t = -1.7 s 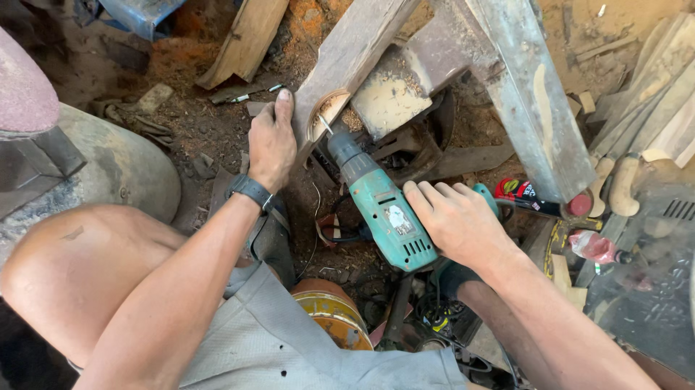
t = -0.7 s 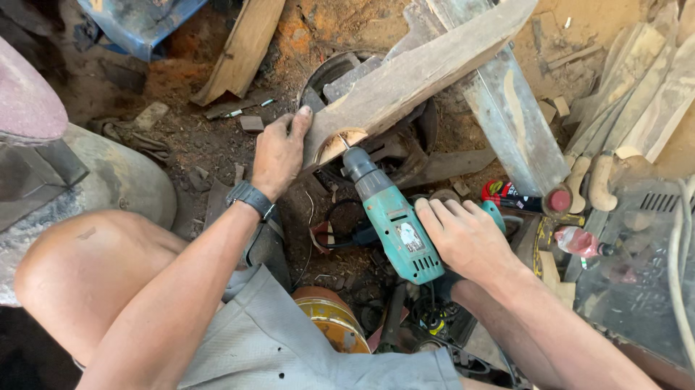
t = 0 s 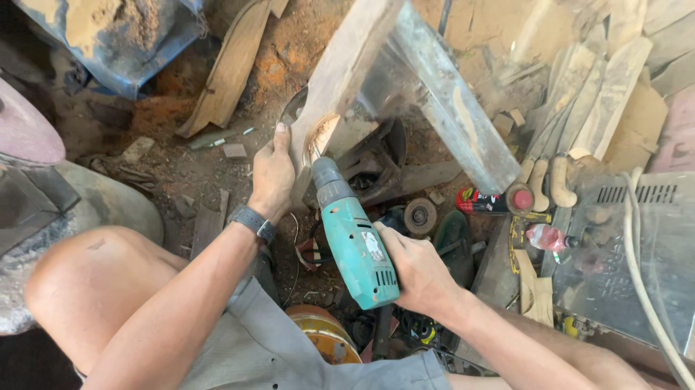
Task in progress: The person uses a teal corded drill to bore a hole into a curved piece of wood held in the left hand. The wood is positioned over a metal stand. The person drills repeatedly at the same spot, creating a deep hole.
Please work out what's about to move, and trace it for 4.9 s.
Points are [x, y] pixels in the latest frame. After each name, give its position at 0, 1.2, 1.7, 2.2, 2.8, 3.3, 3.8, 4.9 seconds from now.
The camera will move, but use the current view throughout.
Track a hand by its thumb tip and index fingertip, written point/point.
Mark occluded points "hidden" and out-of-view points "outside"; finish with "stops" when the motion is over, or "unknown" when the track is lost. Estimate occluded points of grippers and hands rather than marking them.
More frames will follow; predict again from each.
teal corded drill: [356, 244] [425, 191] [435, 165] [451, 165] [447, 178] [454, 185] [459, 177] [419, 177]
long curved wooden workpiece with a slot: [342, 70] [329, 6] outside outside outside outside [345, 2] outside
left hand: [281, 125]/[300, 135] [292, 86]/[299, 93] [278, 82]/[281, 89] [286, 76]/[292, 79] [265, 73]/[275, 77] [259, 72]/[271, 77] [276, 77]/[283, 83] [265, 74]/[268, 74]
right hand: [373, 277]/[374, 225] [399, 234]/[385, 211] [415, 212]/[393, 186] [438, 210]/[404, 187] [433, 225]/[402, 198] [443, 227]/[409, 203] [447, 220]/[415, 199] [403, 219]/[378, 202]

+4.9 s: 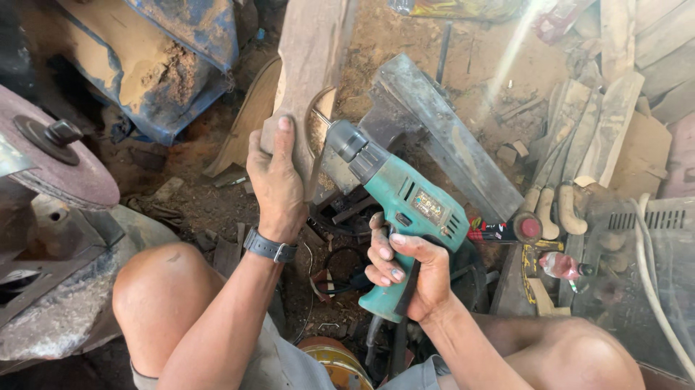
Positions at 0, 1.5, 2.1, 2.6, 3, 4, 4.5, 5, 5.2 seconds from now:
teal corded drill: [410, 202] [494, 180] [478, 197] [415, 231] [381, 266] [368, 275] [374, 268] [359, 260] [355, 254]
long curved wooden workpiece with a slot: [313, 56] [304, 135] [296, 162] [233, 194] [207, 197] [206, 195] [209, 193] stops
left hand: [282, 121]/[286, 120] [325, 188]/[312, 188] [321, 173]/[315, 135] [303, 188]/[299, 156] [295, 189]/[291, 166] [292, 186]/[288, 163] [288, 182]/[287, 161] [290, 181]/[291, 163] [293, 184]/[291, 164]
right hand: [398, 238]/[377, 224] [474, 216]/[449, 189] [455, 234]/[436, 207] [396, 269]/[401, 250] [390, 305]/[388, 261] [379, 315]/[377, 256] [382, 306]/[377, 258] [373, 296]/[375, 237] [373, 284]/[376, 234]

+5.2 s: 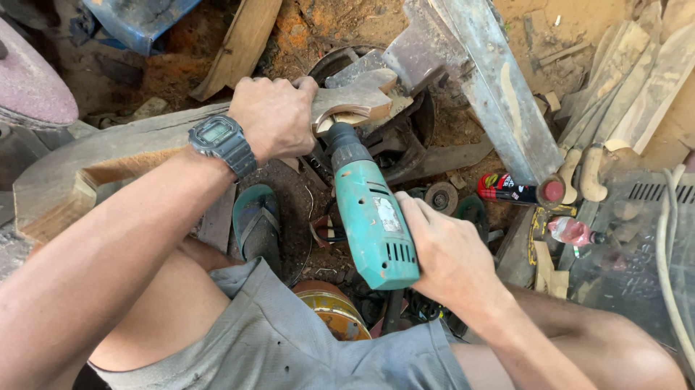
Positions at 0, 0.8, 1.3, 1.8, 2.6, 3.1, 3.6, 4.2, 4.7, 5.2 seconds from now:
teal corded drill: [372, 219] [400, 213] [565, 198] [539, 198] [398, 216] [403, 214] [408, 221] [388, 224] [385, 231] [410, 235]
long curved wooden workpiece with a slot: [193, 130] [196, 126] [225, 109] [198, 111] [210, 128] [214, 125] stops
left hand: [299, 124]/[296, 97] [297, 126]/[298, 101] [316, 119]/[312, 58] [321, 116]/[309, 76] [316, 123]/[308, 104] [315, 124]/[308, 97] [317, 128]/[312, 94] [319, 127]/[312, 102] [322, 131]/[312, 102] [317, 134]/[307, 103]
right hand: [391, 254]/[400, 197] [414, 260]/[424, 195] [506, 238]/[521, 192] [487, 243]/[498, 188] [408, 257]/[410, 199] [415, 250]/[424, 201] [424, 254]/[434, 200] [398, 264]/[411, 202] [390, 276]/[407, 211] [417, 276]/[430, 215]

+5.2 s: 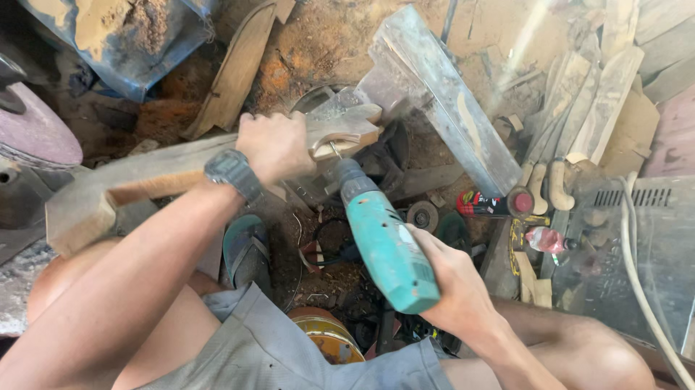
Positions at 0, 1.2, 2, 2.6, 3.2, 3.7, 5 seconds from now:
teal corded drill: [388, 245] [403, 220] [403, 217] [408, 205] [431, 203] [451, 205] [417, 293]
long curved wooden workpiece with a slot: [206, 160] [323, 86] [322, 104] [322, 109] [300, 103] [298, 123] [322, 97]
left hand: [300, 162]/[290, 135] [369, 98]/[318, 59] [361, 102]/[305, 69] [358, 98]/[299, 68] [332, 105]/[288, 71] [338, 93]/[291, 67] [306, 46]/[329, 55]
right hand: [397, 283]/[403, 226] [372, 259]/[374, 247] [367, 255]/[371, 237] [371, 243]/[379, 211] [395, 246]/[398, 210] [412, 243]/[422, 206] [451, 331]/[440, 272]

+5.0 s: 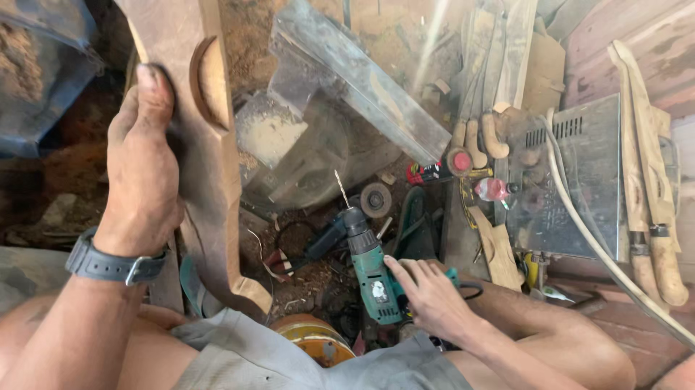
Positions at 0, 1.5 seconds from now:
teal corded drill: [375, 280] [368, 171]
long curved wooden workpiece with a slot: [198, 125] [271, 117]
left hand: [151, 78]/[192, 78] [251, 89]/[257, 103]
right hand: [416, 304]/[389, 254] [358, 232]/[359, 217]

